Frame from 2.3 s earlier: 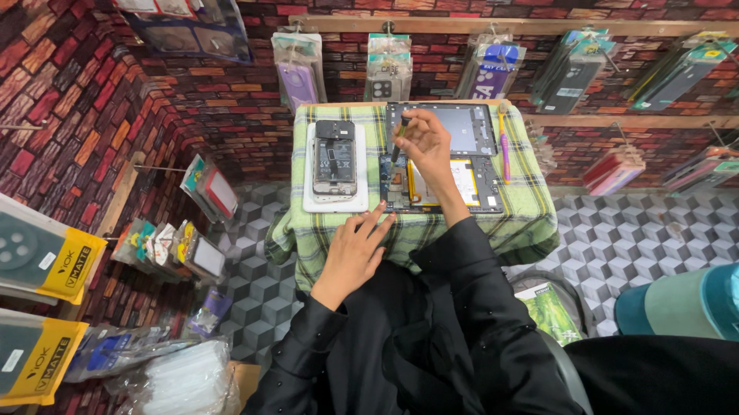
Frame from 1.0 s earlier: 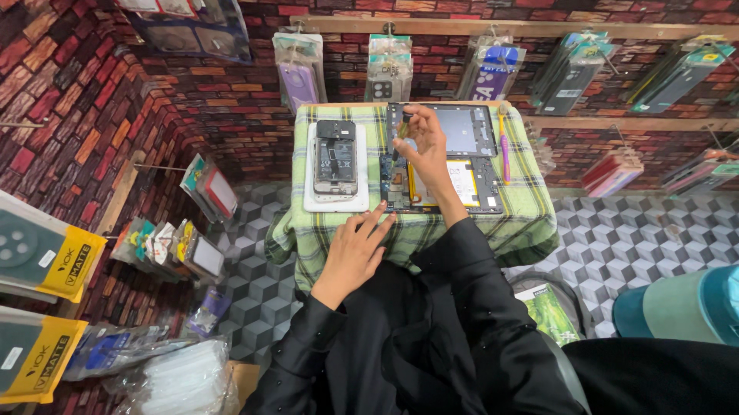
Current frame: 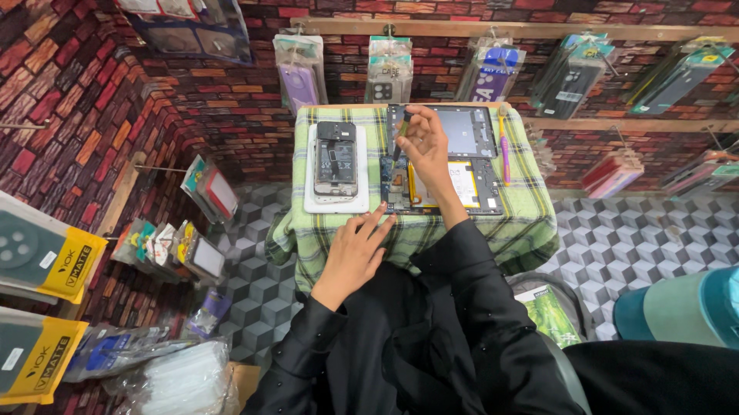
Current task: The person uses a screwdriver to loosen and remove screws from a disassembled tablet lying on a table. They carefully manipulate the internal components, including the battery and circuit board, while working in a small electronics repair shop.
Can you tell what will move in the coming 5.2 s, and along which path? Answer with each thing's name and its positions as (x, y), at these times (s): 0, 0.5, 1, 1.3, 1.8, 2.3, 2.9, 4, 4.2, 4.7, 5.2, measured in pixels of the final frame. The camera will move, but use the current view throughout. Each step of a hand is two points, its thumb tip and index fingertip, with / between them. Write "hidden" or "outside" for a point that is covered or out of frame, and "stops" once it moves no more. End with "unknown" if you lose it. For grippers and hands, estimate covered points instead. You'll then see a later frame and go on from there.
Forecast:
green and black screwdriver: (400, 142) (419, 129) (423, 124) (434, 124) (412, 127) (394, 145) (398, 152) (392, 153) (392, 151) stops
right hand: (398, 138)/(408, 109) (423, 123)/(442, 99) (415, 128)/(419, 114) (426, 123)/(426, 124) (401, 130)/(400, 119) (386, 162)/(396, 116) (396, 143)/(401, 121) (386, 159)/(395, 120) (394, 156)/(398, 120) stops

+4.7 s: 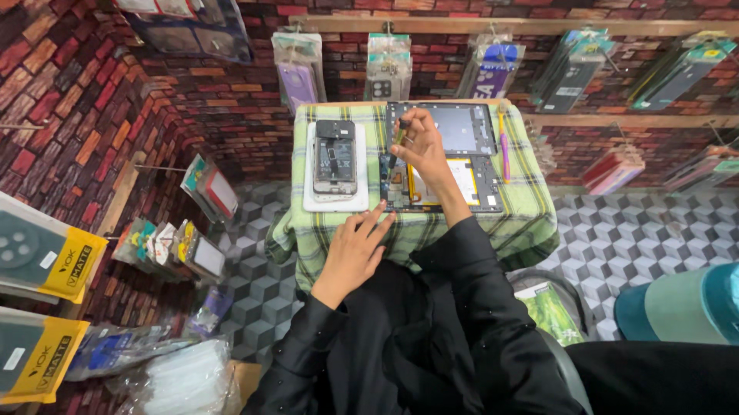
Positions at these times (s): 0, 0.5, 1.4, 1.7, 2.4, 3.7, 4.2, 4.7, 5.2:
green and black screwdriver: (396, 149) (394, 147) (393, 147) (395, 147) (428, 125) (447, 122) (452, 122) (426, 119) (411, 140)
right hand: (392, 149)/(404, 119) (395, 153)/(401, 118) (396, 145)/(405, 116) (397, 146)/(403, 115) (431, 122)/(454, 100) (442, 122)/(440, 118) (445, 121)/(443, 119) (420, 121)/(436, 101) (397, 157)/(436, 116)

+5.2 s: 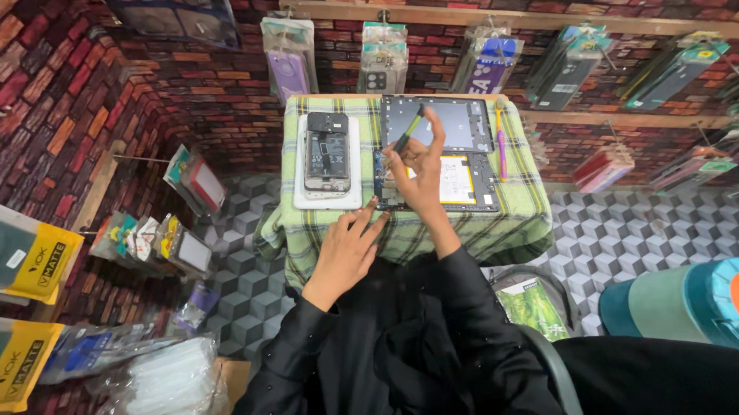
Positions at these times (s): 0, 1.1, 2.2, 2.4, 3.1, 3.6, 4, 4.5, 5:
green and black screwdriver: (405, 137) (387, 176) (397, 177) (399, 175) (398, 176) (383, 179) stops
right hand: (391, 154)/(432, 112) (382, 185)/(404, 150) (394, 178)/(415, 148) (404, 175)/(425, 146) (396, 177)/(418, 148) (386, 188)/(388, 157) (379, 195)/(389, 164) (386, 186)/(397, 153) (384, 184)/(397, 152)

